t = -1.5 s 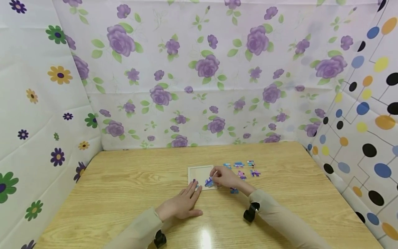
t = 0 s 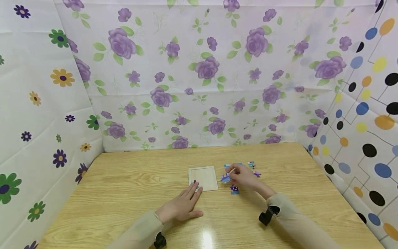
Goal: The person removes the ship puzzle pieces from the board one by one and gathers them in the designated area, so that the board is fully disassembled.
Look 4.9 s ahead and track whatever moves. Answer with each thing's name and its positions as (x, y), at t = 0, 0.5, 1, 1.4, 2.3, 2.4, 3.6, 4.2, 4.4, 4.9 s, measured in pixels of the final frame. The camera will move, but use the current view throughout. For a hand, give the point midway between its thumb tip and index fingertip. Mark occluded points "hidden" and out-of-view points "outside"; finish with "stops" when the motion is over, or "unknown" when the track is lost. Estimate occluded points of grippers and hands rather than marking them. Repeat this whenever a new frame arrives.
blue and purple ship puzzle piece: (226, 178) (232, 177) (238, 177) (242, 180) (246, 188) stops
right hand: (224, 172) (232, 170) (238, 172) (241, 175) (244, 183) (244, 183) (231, 175) (209, 178) (207, 178) (205, 179)

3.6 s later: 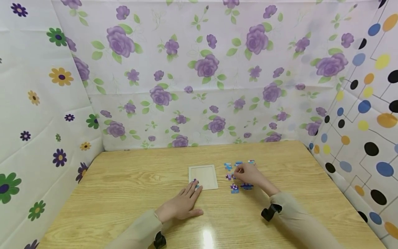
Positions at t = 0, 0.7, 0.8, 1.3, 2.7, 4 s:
right hand: (231, 174) (209, 177) (207, 177) (205, 178) (195, 180) (199, 176)

